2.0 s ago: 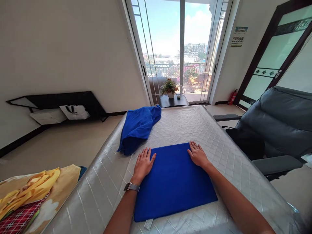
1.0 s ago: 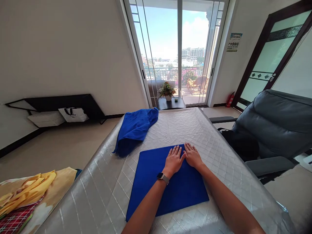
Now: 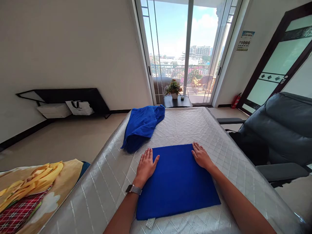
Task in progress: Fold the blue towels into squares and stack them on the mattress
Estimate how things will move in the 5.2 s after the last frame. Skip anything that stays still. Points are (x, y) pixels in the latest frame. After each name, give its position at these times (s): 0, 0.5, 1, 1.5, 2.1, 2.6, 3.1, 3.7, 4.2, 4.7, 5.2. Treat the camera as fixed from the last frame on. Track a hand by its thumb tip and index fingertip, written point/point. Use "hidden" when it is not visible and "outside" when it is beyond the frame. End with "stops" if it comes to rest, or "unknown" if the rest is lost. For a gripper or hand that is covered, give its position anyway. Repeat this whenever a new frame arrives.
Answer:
left hand: (158, 157)/(151, 149) (158, 157)/(151, 149) (167, 158)/(165, 152) (194, 155)/(192, 147) (160, 157)/(153, 149) (161, 156)/(154, 149) (161, 157)/(153, 149) (176, 156)/(167, 147) (179, 165)/(174, 154) (161, 166)/(154, 156) (161, 166)/(153, 156)

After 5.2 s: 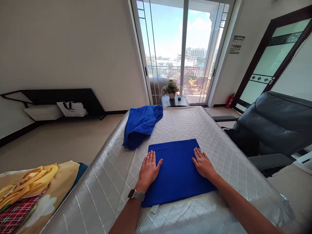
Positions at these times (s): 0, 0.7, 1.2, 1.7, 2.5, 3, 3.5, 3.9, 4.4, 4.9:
left hand: (162, 160)/(154, 152) (181, 170)/(178, 157) (159, 178)/(151, 165) (182, 174)/(176, 160) (157, 191)/(148, 177) (159, 192)/(148, 177) (194, 158)/(189, 149) (174, 155)/(167, 147) (158, 153)/(150, 147) (158, 154)/(150, 147)
right hand: (193, 158)/(194, 149) (193, 158)/(194, 149) (194, 162)/(195, 153) (198, 178)/(200, 165) (198, 179)/(201, 166) (190, 152)/(192, 145) (191, 153)/(193, 145) (191, 153)/(193, 145) (190, 148)/(191, 142) (189, 145)/(191, 139)

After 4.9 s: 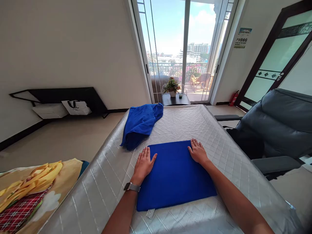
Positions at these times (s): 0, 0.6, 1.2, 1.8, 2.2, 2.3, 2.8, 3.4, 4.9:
left hand: (156, 155)/(149, 147) (190, 152)/(186, 144) (160, 151)/(153, 144) (161, 151)/(153, 145) (160, 151)/(153, 144) (160, 151)/(153, 144) (176, 156)/(171, 146) (165, 172)/(159, 159) (185, 190)/(184, 171)
right hand: (189, 147)/(191, 139) (190, 147)/(191, 140) (189, 147)/(191, 140) (191, 147)/(191, 140) (191, 152)/(193, 144) unknown

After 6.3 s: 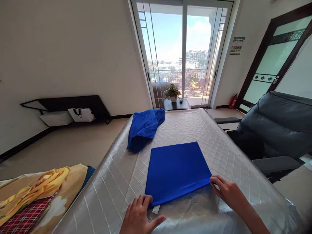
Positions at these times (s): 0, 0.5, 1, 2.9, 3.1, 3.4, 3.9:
blue towel with white tag: (177, 171) (179, 166) (198, 183) (186, 122) stops
left hand: (161, 212)/(154, 201) (143, 202)/(147, 192) unknown
right hand: (214, 183)/(210, 182) (218, 178)/(211, 173) (256, 160)/(254, 150) (206, 130)/(204, 128) (206, 130)/(205, 127) (207, 129)/(206, 128) (207, 130)/(207, 130)

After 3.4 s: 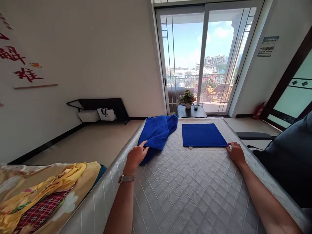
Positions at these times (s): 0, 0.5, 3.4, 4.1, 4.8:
blue towel with white tag: (156, 135) (151, 134) outside outside (189, 208)
left hand: (149, 148)/(149, 144) (133, 138)/(135, 137) (153, 188)/(147, 183) (110, 182)/(111, 183) (145, 164)/(145, 165)

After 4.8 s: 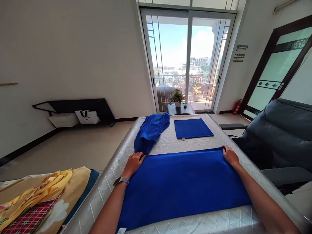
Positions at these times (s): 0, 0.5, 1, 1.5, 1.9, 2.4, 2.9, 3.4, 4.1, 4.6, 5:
left hand: (145, 156)/(144, 157) (141, 156)/(142, 154) (149, 167)/(148, 158) stops
right hand: (224, 149)/(222, 147) (225, 148)/(224, 145) (193, 161)/(192, 153) (174, 164)/(175, 155) (186, 161)/(186, 153) (220, 154)/(223, 148) (188, 157)/(189, 149) (202, 156)/(203, 149) (223, 153)/(226, 148) (153, 202)/(157, 180) (212, 181)/(214, 168)

